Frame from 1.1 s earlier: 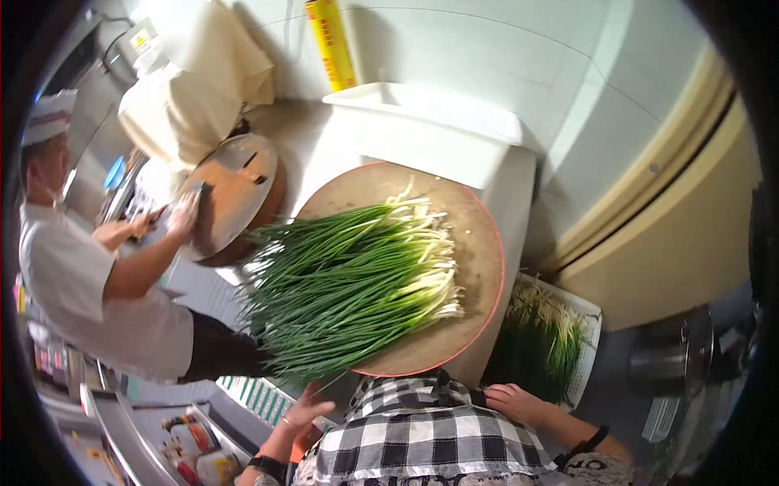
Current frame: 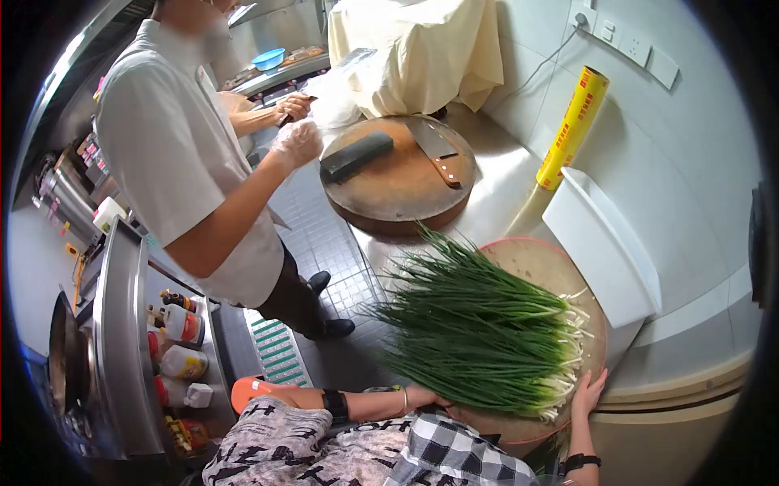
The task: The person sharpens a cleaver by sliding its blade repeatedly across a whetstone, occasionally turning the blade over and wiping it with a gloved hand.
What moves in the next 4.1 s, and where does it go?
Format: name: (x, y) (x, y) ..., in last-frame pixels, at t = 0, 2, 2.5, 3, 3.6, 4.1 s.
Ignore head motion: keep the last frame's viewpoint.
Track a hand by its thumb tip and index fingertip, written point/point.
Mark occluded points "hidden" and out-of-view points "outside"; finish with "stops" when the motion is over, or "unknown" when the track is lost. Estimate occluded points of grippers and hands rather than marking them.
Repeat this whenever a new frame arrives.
steel cleaver with dark handle: (331, 83) (315, 95) (316, 99) (325, 99) (337, 99) (354, 162)
right hand: (592, 374)/(608, 369) (598, 367)/(607, 359) (596, 362)/(606, 354) unknown

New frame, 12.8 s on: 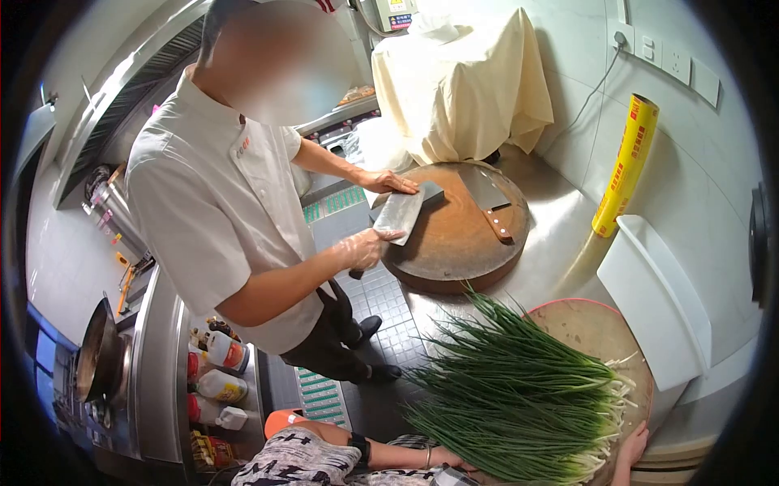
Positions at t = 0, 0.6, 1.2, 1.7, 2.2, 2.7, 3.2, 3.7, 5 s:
steel cleaver with dark handle: (399, 214) (389, 214) (383, 224) (395, 214) (382, 221) (395, 214) (403, 209) (422, 146) (423, 213)

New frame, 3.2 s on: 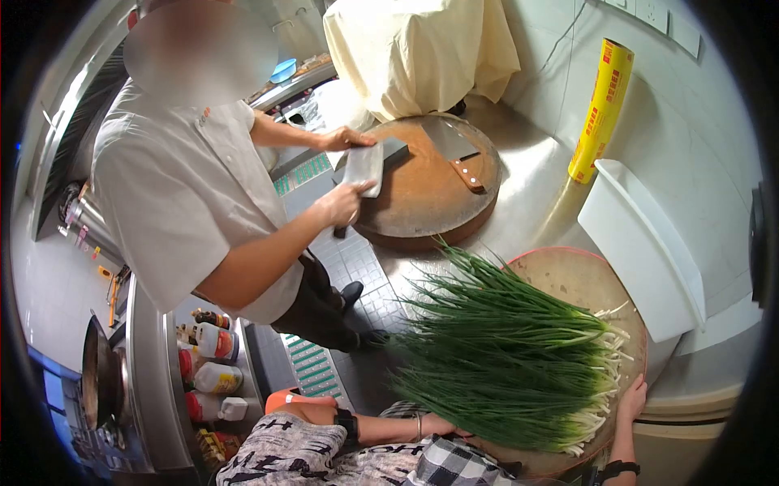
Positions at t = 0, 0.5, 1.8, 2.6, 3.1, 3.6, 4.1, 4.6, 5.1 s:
steel cleaver with dark handle: (364, 168) (380, 101) (385, 169) (382, 168) (391, 163) (391, 162) (389, 166) (379, 169) (376, 158)

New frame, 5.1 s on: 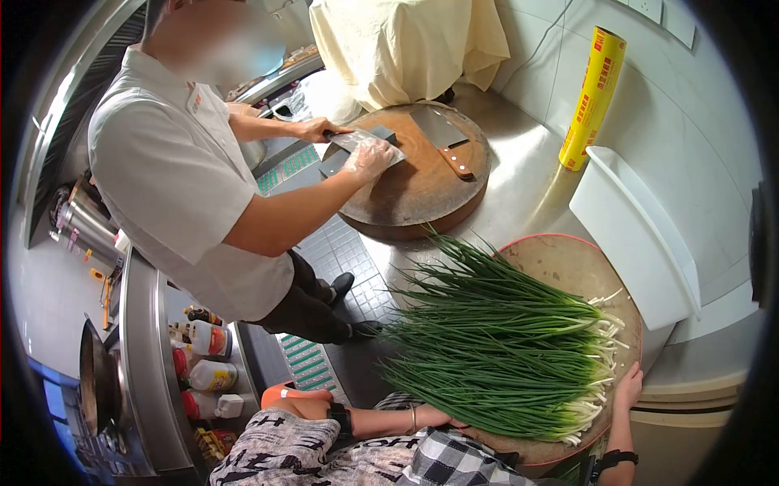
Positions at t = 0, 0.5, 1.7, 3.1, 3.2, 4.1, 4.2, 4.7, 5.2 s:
steel cleaver with dark handle: (363, 146) (349, 147) (347, 143) (350, 171) (358, 166) (342, 150) (343, 147) (315, 167) (341, 153)

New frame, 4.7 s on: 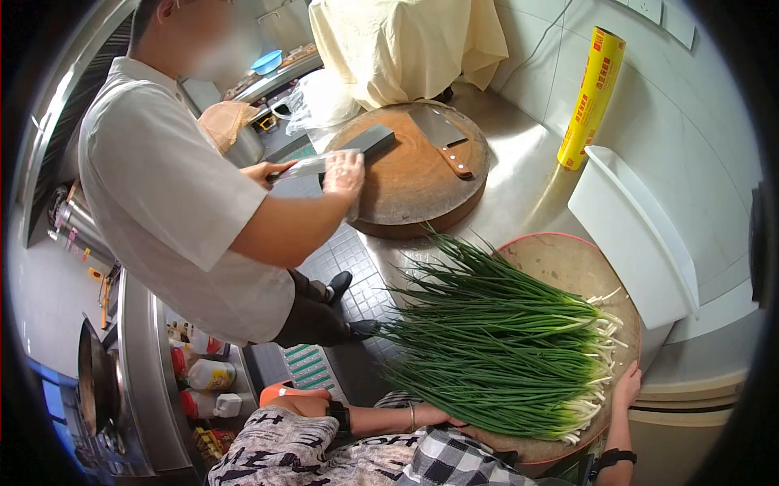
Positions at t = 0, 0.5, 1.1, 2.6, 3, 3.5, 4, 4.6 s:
steel cleaver with dark handle: (314, 165) (340, 152) (368, 161) (340, 139) (329, 112) (295, 79) (291, 77) (287, 81)

